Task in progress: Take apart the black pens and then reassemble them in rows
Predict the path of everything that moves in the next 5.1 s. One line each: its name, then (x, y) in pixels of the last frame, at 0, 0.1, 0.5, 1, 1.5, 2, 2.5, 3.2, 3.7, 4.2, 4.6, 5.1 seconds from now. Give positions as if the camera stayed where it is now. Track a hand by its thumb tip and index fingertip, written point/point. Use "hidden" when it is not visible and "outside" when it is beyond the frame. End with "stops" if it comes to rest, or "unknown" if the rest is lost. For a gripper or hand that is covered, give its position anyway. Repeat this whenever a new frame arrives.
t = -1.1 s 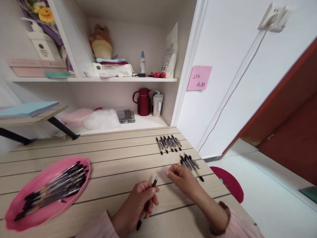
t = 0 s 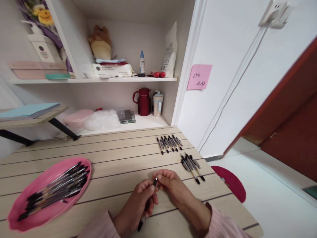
black pen with clear barrel: (148, 204) (148, 204) (147, 204) (150, 200) (146, 206) (148, 204) (146, 201) (147, 200) (149, 199) (154, 197) (155, 195) (185, 175)
small silver pen tip: (157, 178) (157, 179) (156, 180) (166, 165) (156, 180) (163, 165) (169, 170) (191, 174) hidden hidden hidden hidden
left hand: (157, 187)/(156, 192) (157, 187)/(156, 192) (158, 187)/(156, 192) (157, 188)/(158, 194) (155, 183)/(159, 185) (155, 185)/(160, 184) (152, 180)/(156, 180) (154, 181)/(156, 183) (153, 181)/(153, 181) (152, 181)/(151, 179) (152, 182)/(151, 179) (153, 181)/(157, 179)
right hand: (157, 175)/(156, 178) (157, 175)/(155, 178) (156, 177)/(156, 180) (166, 165)/(164, 164) (156, 179)/(155, 179) (166, 166)/(165, 165) (170, 169)/(169, 167) (193, 174)/(192, 177) (192, 173)/(194, 176) (165, 209)/(167, 216) (165, 214)/(164, 217) (193, 184)/(192, 192)

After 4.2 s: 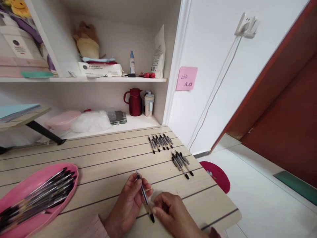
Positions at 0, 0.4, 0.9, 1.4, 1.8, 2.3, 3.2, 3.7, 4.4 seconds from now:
black pen with clear barrel: (145, 197) (147, 195) (176, 173) (177, 170) stops
left hand: (143, 181)/(142, 179) (143, 182)/(142, 179) (144, 181)/(148, 178) (145, 182)/(149, 180) stops
right hand: (156, 208)/(159, 214) (156, 212)/(155, 216) (182, 181)/(182, 188) (184, 178)/(184, 182) (183, 178)/(184, 181) (183, 178)/(184, 181) (182, 179)/(186, 184) (188, 179)/(183, 178) (187, 179)/(182, 176)

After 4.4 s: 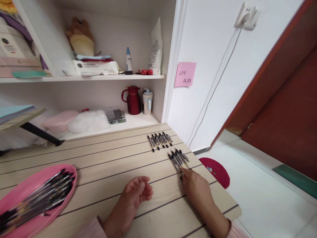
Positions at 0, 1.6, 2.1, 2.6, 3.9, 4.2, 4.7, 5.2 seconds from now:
black pen with clear barrel: hidden hidden hidden (48, 185) (144, 203) stops
clear and black pen cap: hidden hidden hidden hidden (159, 172) (172, 157) (169, 159) (167, 164)
left hand: (144, 183)/(148, 181) (104, 178)/(105, 173) unknown
right hand: (187, 176)/(181, 174) (192, 187)/(190, 188) (184, 193)/(185, 199) (187, 184)/(186, 190) (157, 169)/(155, 170) (169, 156)/(167, 152) (171, 163)/(171, 162) (170, 166)/(170, 166)

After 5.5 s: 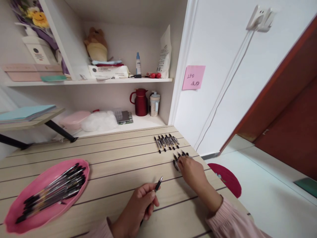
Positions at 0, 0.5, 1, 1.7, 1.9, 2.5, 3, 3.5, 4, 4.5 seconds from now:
small silver pen tip: (161, 179) (161, 178) (163, 177) (162, 181) (162, 179) (163, 178) (161, 178) (162, 177) (162, 176) (167, 170)
right hand: (181, 163)/(181, 165) (176, 165)/(181, 168) (168, 171)/(172, 178) (161, 178)/(163, 184) (163, 177)/(161, 178) (161, 181)/(161, 182) (162, 178)/(162, 180) (161, 179)/(160, 180) (162, 179)/(160, 178) (167, 172)/(164, 168)

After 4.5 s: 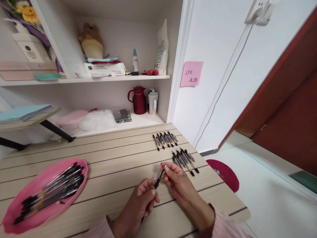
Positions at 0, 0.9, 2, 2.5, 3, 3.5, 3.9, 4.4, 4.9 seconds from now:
black pen with clear barrel: (151, 197) (149, 205) (147, 205) (147, 206) (147, 205) (161, 188) (172, 175) (177, 174) (176, 170)
small silver pen tip: (165, 167) (160, 174) (183, 172) (181, 170) hidden hidden hidden hidden hidden
left hand: (158, 192)/(158, 188) (156, 188)/(159, 182) (153, 187)/(155, 179) (154, 187)/(156, 180) (154, 187)/(157, 180) (163, 172)/(159, 171) (174, 163)/(171, 162) (174, 161)/(174, 161) (173, 162)/(173, 160)
right hand: (165, 169)/(162, 166) (161, 176)/(159, 175) (184, 171)/(184, 175) (182, 172)/(184, 176) (182, 171)/(184, 174) (167, 202)/(167, 199) (180, 188)/(179, 191) (184, 184)/(179, 181) (179, 179)/(177, 180)

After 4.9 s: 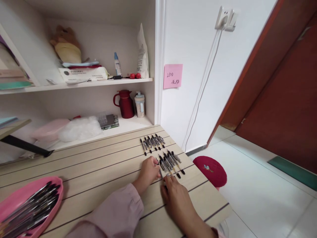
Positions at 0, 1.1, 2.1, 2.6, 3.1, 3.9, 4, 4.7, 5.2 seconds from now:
left hand: (159, 168)/(159, 164) (154, 172)/(155, 170) (157, 172)/(158, 169) (158, 172)/(158, 168) stops
right hand: (165, 185)/(163, 186) (177, 180)/(178, 181) (178, 180)/(178, 182) (172, 175)/(173, 180) (172, 176)/(171, 179) (173, 175)/(171, 177) (173, 176)/(171, 178) (171, 175)/(172, 178) (169, 172)/(171, 176)

